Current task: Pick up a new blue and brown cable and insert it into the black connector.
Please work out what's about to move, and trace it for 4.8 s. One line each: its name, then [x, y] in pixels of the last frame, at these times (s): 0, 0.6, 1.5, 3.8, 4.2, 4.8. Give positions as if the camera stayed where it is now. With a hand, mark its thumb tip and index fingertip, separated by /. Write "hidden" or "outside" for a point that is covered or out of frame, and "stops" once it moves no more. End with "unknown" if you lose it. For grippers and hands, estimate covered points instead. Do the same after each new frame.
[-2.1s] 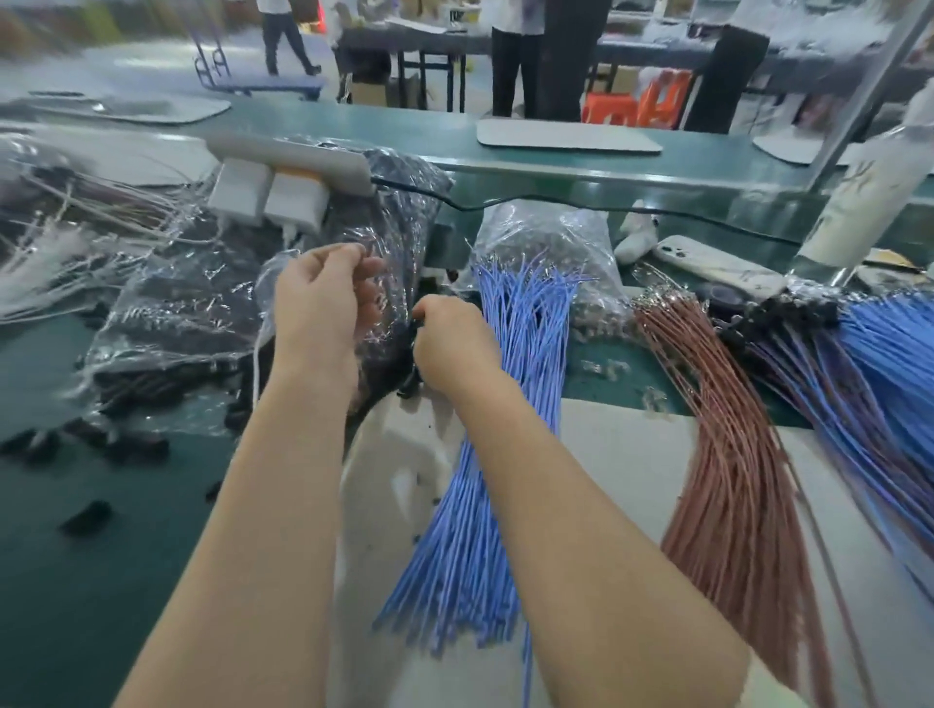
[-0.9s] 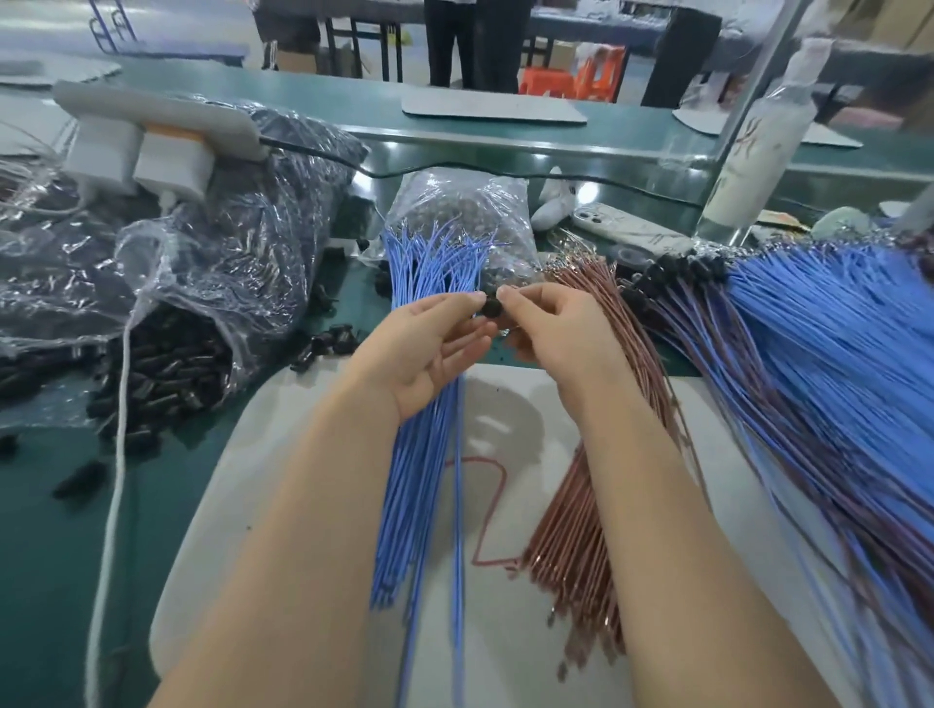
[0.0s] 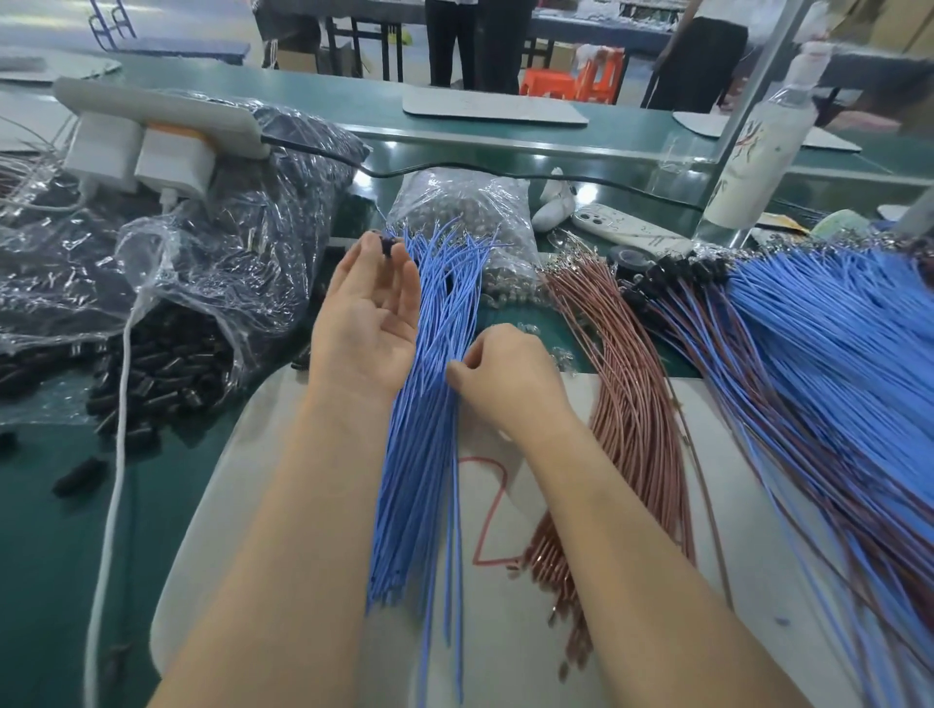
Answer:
black connector socket: [387, 245] [462, 304] [529, 317] hidden [486, 284] [478, 281]
blue wire: [455, 438] [588, 407] [566, 280] [467, 418] [484, 408] [480, 418]
left hand: [385, 238]/[385, 237] [460, 289]/[466, 296] [542, 331]/[540, 326] [457, 290]/[489, 302] [488, 295]/[486, 302] [482, 282]/[477, 288]
right hand: [446, 360]/[471, 373] [511, 300]/[498, 334] [558, 277]/[545, 292] unknown

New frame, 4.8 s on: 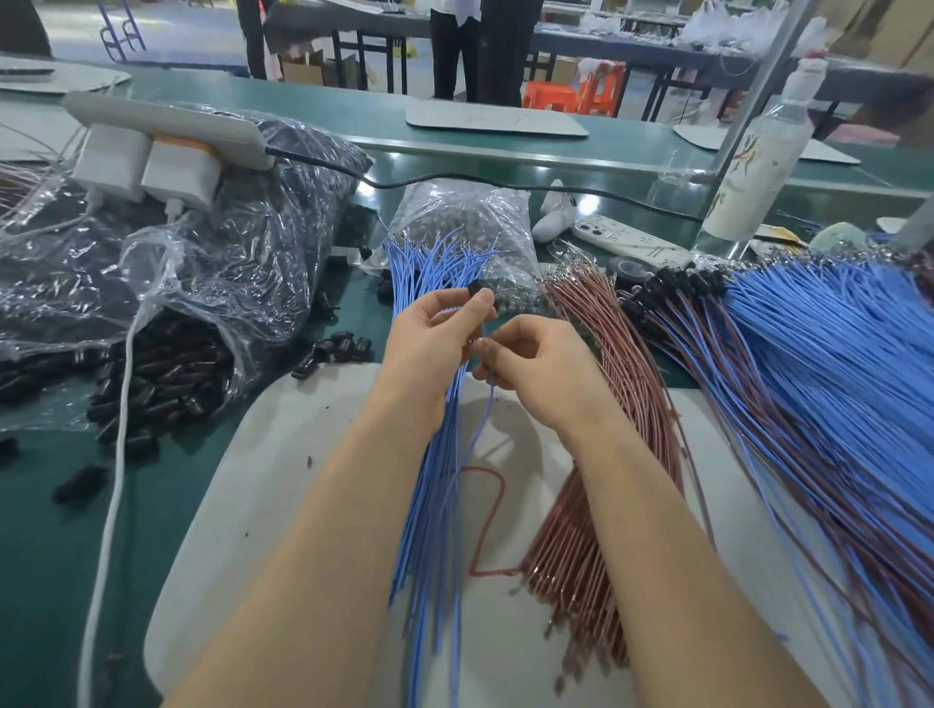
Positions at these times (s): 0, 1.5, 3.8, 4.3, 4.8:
black connector socket: [477, 290] [549, 346] hidden [497, 287] [499, 283]
blue wire: [479, 426] [487, 471] hidden [373, 407] [368, 419]
brown wire: hidden [597, 308] [465, 470] [489, 472] [482, 470]
left hand: [482, 292]/[477, 298] [557, 358]/[556, 360] [466, 286]/[475, 294] [503, 293]/[499, 292] [505, 287]/[501, 285]
right hand: [482, 339]/[477, 350] [694, 269]/[689, 269] [431, 301]/[433, 325] [481, 331]/[491, 349] [481, 336]/[484, 353]

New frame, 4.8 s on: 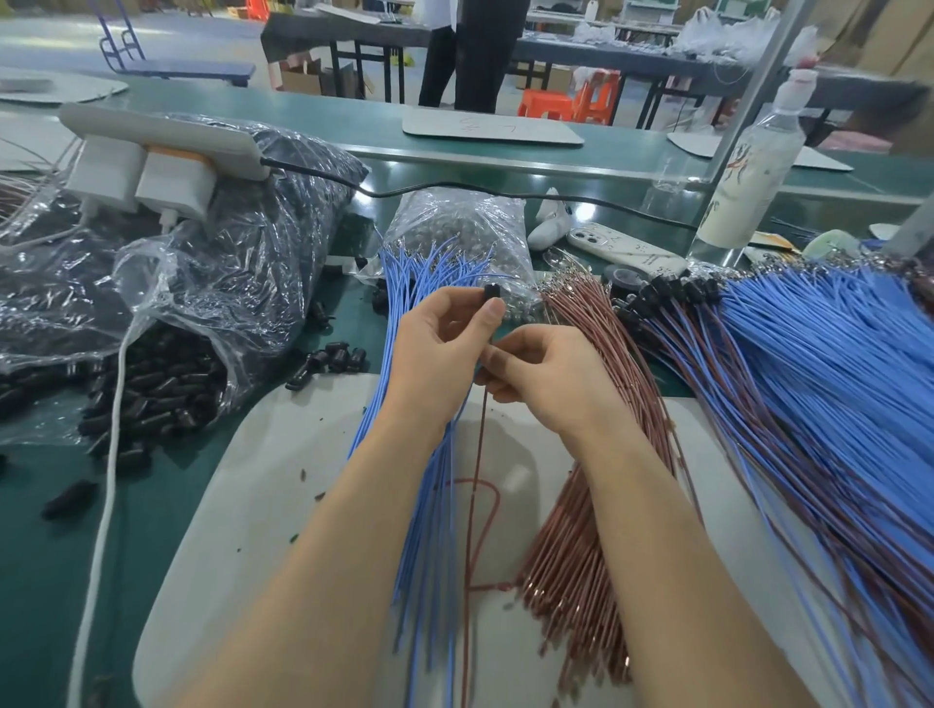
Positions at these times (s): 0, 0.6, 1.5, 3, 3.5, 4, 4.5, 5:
black connector socket: [492, 293] [500, 300] [478, 290] [485, 312] [488, 316] [481, 325] [496, 317] [490, 323]
blue wire: [360, 431] [350, 459] [361, 428] [347, 466] [333, 492] stops
brown wire: [476, 482] [489, 482] [468, 486] [467, 500] [468, 510] [456, 516] stops
left hand: [499, 297]/[494, 295] [511, 307]/[508, 300] [482, 300]/[490, 278] [487, 322]/[501, 303] [490, 333]/[504, 309] [479, 334]/[487, 355] [491, 328]/[506, 324] [481, 326]/[499, 337]
right hand: [475, 346]/[478, 364] [487, 333]/[489, 343] [572, 313]/[558, 319] [508, 338]/[507, 326] [498, 315]/[497, 312] [493, 312]/[491, 312] [525, 302]/[521, 291] [526, 312]/[510, 297]

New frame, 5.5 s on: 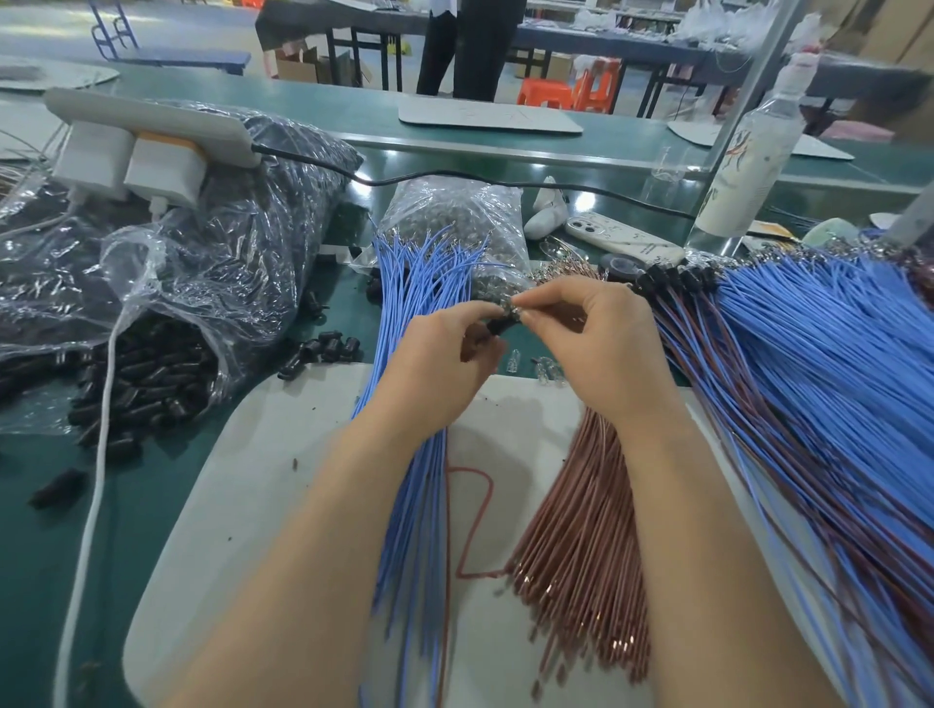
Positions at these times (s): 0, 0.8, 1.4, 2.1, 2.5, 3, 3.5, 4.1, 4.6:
black connector socket: [501, 323] [488, 316] [497, 309] [498, 311] [498, 308] [488, 318] [502, 332] [493, 322] [439, 286]
blue wire: [359, 409] [358, 410] [356, 415] [356, 417] [356, 419] [335, 463] [335, 464] [336, 460] [354, 416]
small clear bulb: [512, 309] [544, 334] hidden hidden hidden hidden hidden hidden hidden
small clear bulb: hidden hidden [537, 372] [511, 298] [517, 303] hidden hidden hidden hidden
left hand: [494, 341]/[509, 329] [492, 326]/[498, 312] [494, 320]/[504, 308] [495, 321]/[515, 305] [492, 320]/[510, 304] [488, 330]/[491, 344] [502, 343]/[504, 343] [495, 333]/[498, 335] [453, 297]/[460, 308]
right hand: [524, 308]/[512, 296] [554, 327]/[550, 320] [549, 361]/[527, 355] [516, 301]/[517, 288] [531, 303]/[511, 296] [504, 300]/[505, 302] [557, 338]/[540, 328] [536, 359]/[532, 360] [527, 311]/[505, 281]

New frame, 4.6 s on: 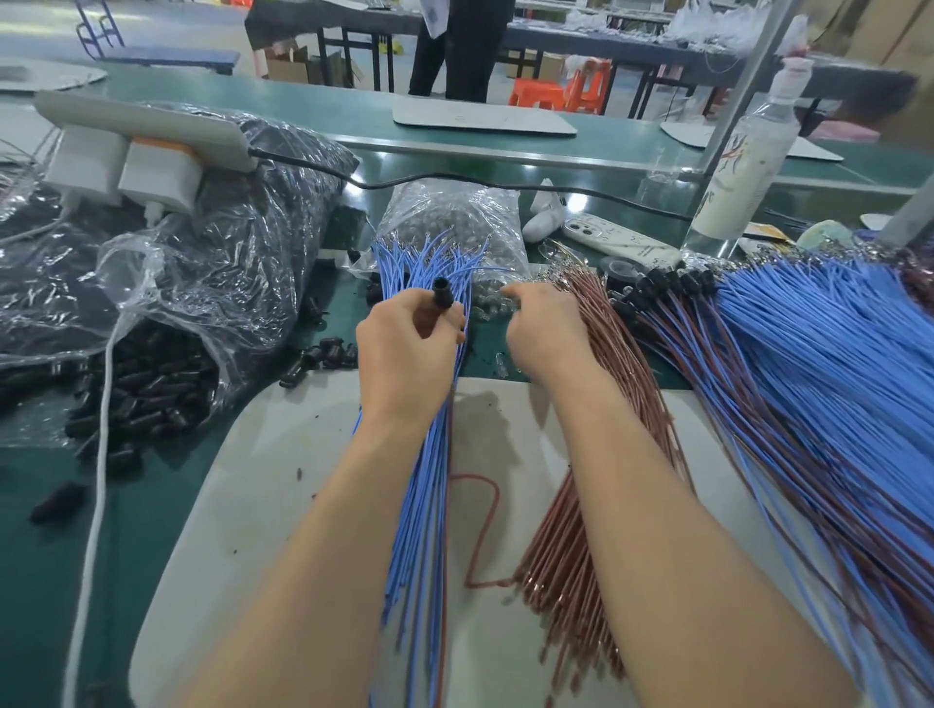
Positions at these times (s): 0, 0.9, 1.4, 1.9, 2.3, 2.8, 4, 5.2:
black connector socket: [442, 292] [423, 285] [434, 288] [445, 290] [436, 287] [457, 303] [458, 297] [481, 315]
blue wire: [358, 423] [354, 431] [354, 433] [352, 442] [356, 429] [341, 464] [358, 420] [328, 491]
left hand: [456, 303]/[463, 314] [439, 294]/[446, 303] [449, 302]/[452, 295] [455, 306]/[458, 298] [445, 299]/[448, 293] [460, 311]/[464, 298] [465, 310]/[463, 307] [469, 321]/[479, 318]
right hand: [528, 316]/[505, 285] [496, 293]/[466, 278] [510, 310]/[494, 310] [491, 316]/[472, 310] [478, 318]/[473, 301] [499, 303]/[491, 291] [486, 326]/[486, 311] [508, 307]/[504, 304]

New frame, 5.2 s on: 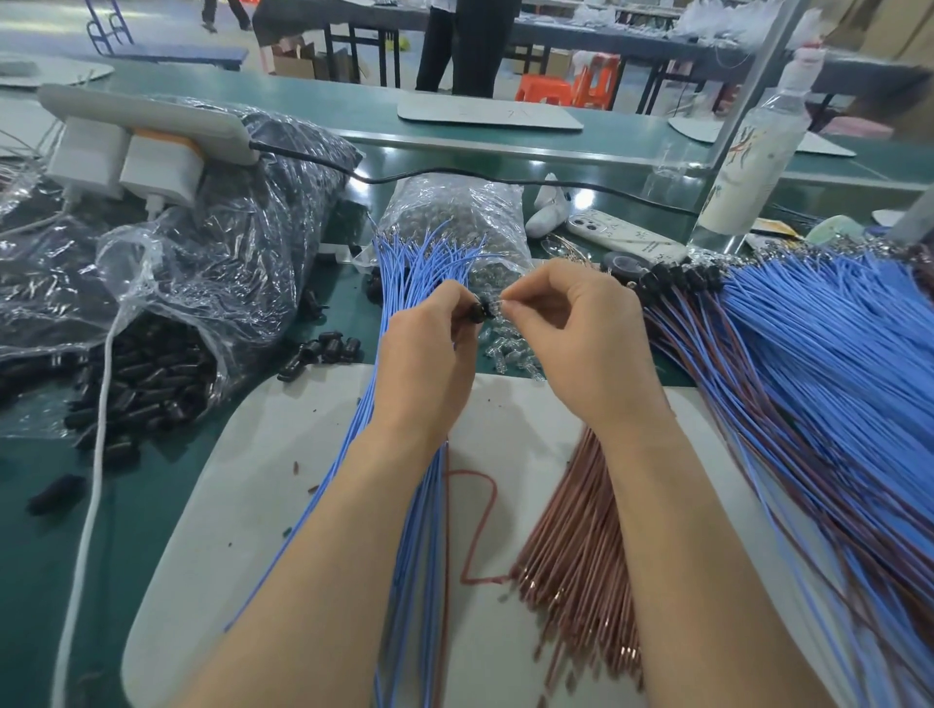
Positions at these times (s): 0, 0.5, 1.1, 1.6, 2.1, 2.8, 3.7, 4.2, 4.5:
black connector socket: [480, 309] [498, 323] [486, 316] [481, 312] [490, 318] [504, 340] [467, 308] [475, 310] [480, 311]
brown wire: [447, 511] [439, 524] [436, 519] [432, 516] [434, 519] [419, 526] [422, 512] stops
small clear bulb: [496, 304] [515, 317] [534, 300] [496, 306] [506, 316] [519, 330] hidden hidden hidden
left hand: [468, 315]/[478, 313] [502, 333]/[513, 323] [486, 327]/[495, 312] [482, 322]/[492, 306] [489, 327]/[504, 314] [514, 343]/[518, 337] [468, 321]/[480, 303] [474, 322]/[489, 304] [481, 320]/[490, 304]
right hand: [507, 302]/[502, 298] [520, 317]/[514, 311] [539, 305]/[524, 292] [505, 305]/[498, 300] [510, 310]/[507, 314] [517, 323]/[518, 330] [493, 347]/[501, 340] [500, 292]/[497, 282] [502, 290]/[503, 287]

